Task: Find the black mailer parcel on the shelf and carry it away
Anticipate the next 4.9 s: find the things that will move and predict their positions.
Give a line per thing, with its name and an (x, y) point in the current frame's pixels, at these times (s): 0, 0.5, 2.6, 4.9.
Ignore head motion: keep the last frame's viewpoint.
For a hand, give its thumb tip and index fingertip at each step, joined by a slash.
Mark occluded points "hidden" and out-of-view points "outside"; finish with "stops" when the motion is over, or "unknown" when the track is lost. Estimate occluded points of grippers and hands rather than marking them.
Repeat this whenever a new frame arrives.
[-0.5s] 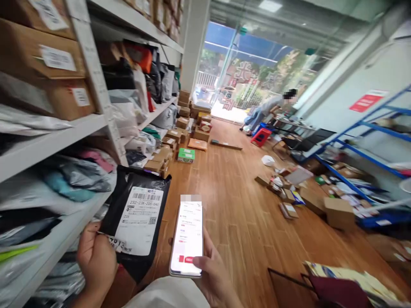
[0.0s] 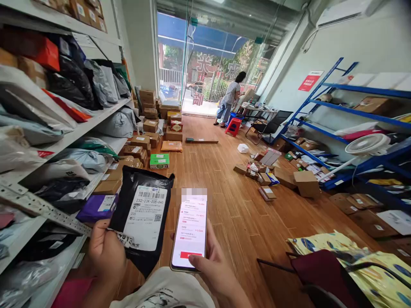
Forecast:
black mailer parcel with white label: (144, 217) (174, 182) (188, 140) (324, 153)
smartphone: (191, 230) (206, 191) (205, 142) (347, 165)
left hand: (115, 230)/(112, 225) (160, 183)/(157, 181) (181, 134)/(178, 134) (326, 147)/(321, 148)
right hand: (187, 259)/(196, 215) (208, 195)/(211, 187) (212, 135)/(208, 143) (360, 164)/(342, 162)

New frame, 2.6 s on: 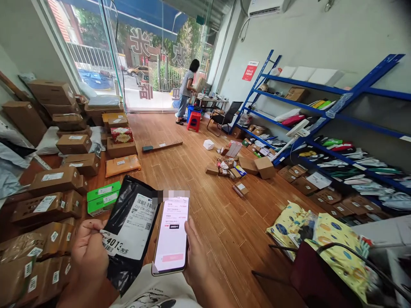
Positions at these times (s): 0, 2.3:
black mailer parcel with white label: (132, 231) (291, 155)
smartphone: (172, 233) (311, 165)
left hand: (108, 230)/(100, 229) (290, 148)/(285, 149)
right hand: (186, 220)/(179, 215) (320, 163)/(305, 161)

